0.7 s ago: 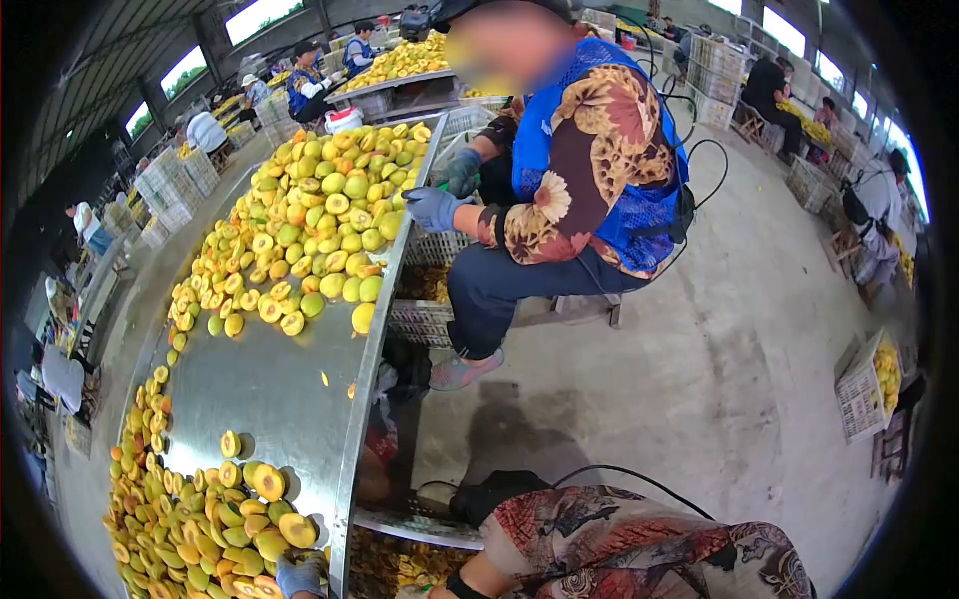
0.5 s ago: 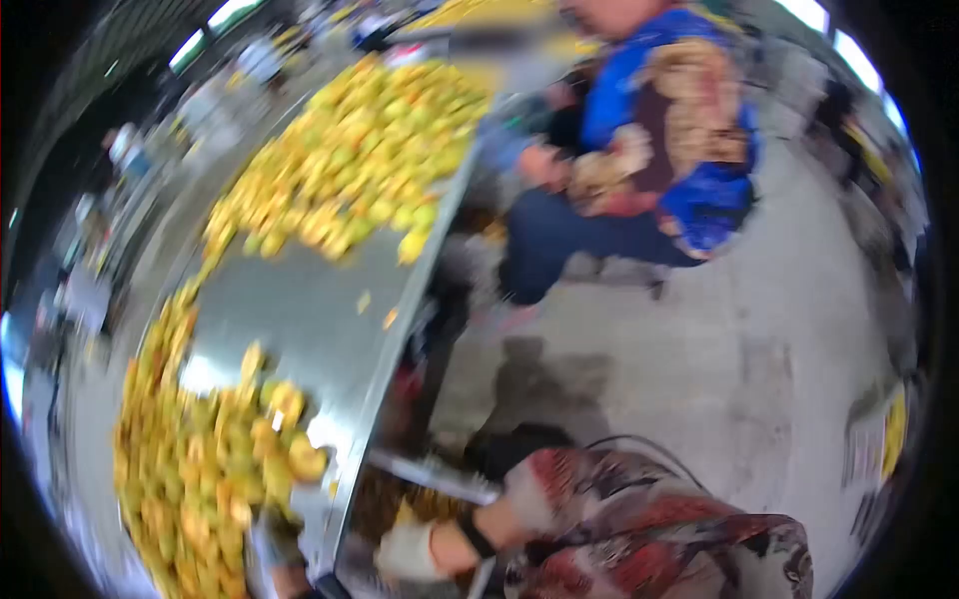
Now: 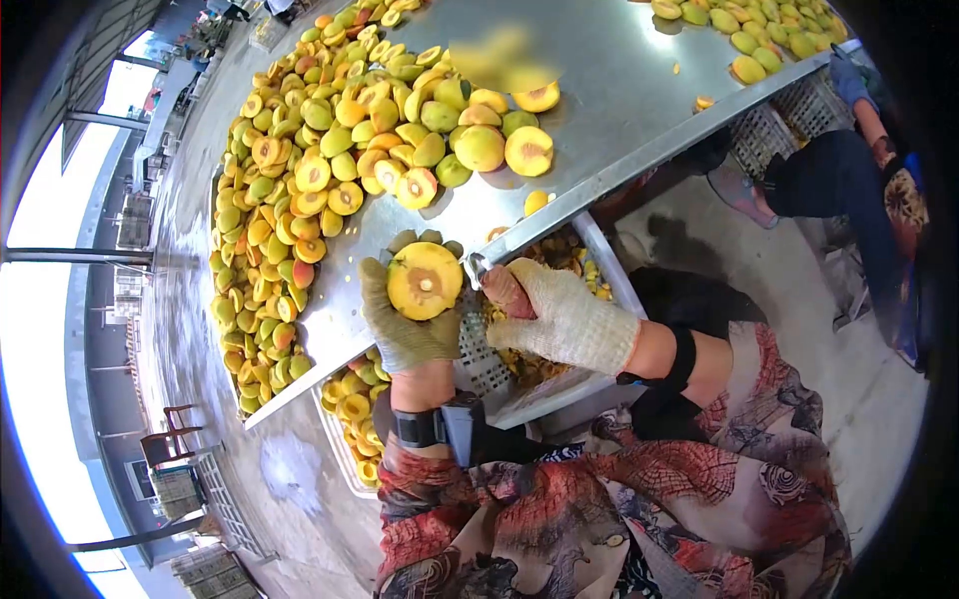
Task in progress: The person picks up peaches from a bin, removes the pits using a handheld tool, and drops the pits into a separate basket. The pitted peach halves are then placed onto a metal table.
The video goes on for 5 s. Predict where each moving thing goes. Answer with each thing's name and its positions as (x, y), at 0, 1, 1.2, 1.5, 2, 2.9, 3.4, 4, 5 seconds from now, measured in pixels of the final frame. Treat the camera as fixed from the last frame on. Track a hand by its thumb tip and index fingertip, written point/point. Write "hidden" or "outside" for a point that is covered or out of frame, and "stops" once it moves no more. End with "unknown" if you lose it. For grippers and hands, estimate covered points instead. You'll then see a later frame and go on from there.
yellow peach half: (424, 280) (462, 270) (460, 287) (445, 299) (449, 310) (454, 348) (466, 349) (456, 362) (447, 344)
handheld metal pitting tool: (485, 279) (493, 245) (490, 246) (466, 303) (466, 313) (473, 370) (473, 377) (482, 389) (470, 367)
left hand: (355, 266)/(405, 238) (413, 282)/(441, 243) (404, 279)/(433, 259) (396, 292)/(427, 267) (407, 307)/(428, 269) (435, 358)/(435, 318) (437, 345)/(452, 323) (457, 355)/(449, 337) (400, 343)/(440, 310)
right hand: (493, 333)/(515, 295) (478, 303)/(497, 271) (483, 303)/(502, 258) (496, 331)/(500, 301) (499, 338)/(489, 308) (498, 411)/(493, 380) (494, 421)/(484, 385) (496, 437)/(496, 406) (478, 430)/(480, 408)

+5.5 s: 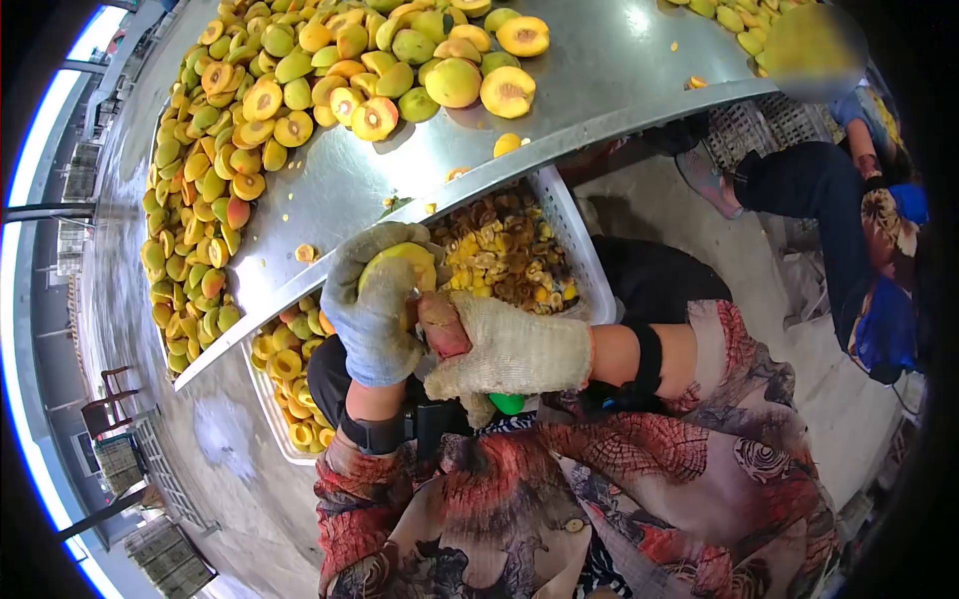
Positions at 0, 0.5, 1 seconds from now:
yellow peach half: (399, 274) (402, 297) (415, 309)
handheld metal pitting tool: (433, 316) (433, 337) (437, 352)
left hand: (403, 262)/(406, 233) (411, 299)/(398, 265) (397, 301)/(402, 276)
right hand: (427, 391)/(432, 367) (437, 406)/(444, 371) (450, 408)/(453, 373)

